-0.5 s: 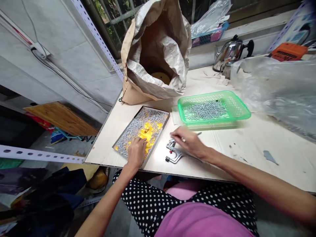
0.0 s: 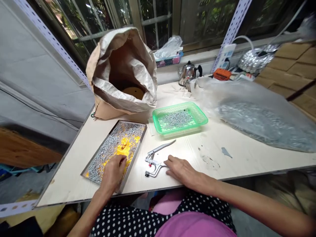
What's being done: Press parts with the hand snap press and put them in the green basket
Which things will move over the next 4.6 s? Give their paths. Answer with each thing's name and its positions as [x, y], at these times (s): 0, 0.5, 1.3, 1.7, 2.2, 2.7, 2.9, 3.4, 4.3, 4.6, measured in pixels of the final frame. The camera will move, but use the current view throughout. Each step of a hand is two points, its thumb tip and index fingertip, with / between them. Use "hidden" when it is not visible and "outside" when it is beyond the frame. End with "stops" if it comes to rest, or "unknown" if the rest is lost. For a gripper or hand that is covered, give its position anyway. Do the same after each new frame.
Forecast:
silver hand snap press: [158, 163] [159, 161] [161, 165] [162, 167] [168, 165] [171, 160] [170, 159] [161, 166] [160, 171] [161, 169]
small metal part: hidden [151, 171] [153, 176] [153, 178] hidden hidden hidden hidden hidden hidden
left hand: [127, 160]/[128, 161] [156, 168]/[150, 174] [157, 175]/[151, 180] [159, 177]/[152, 183] [171, 173]/[169, 155] [173, 162]/[170, 162] [174, 165]/[170, 155] [188, 188]/[183, 169] [126, 159]/[127, 164] [125, 161]/[126, 164]
right hand: [168, 169]/[167, 168] [172, 165]/[171, 168] [173, 173]/[164, 148] [173, 171]/[165, 153] [176, 174]/[167, 151] [175, 160]/[176, 161] [177, 163]/[174, 154] [169, 146]/[169, 147] [168, 132]/[164, 130] [169, 175]/[169, 174]

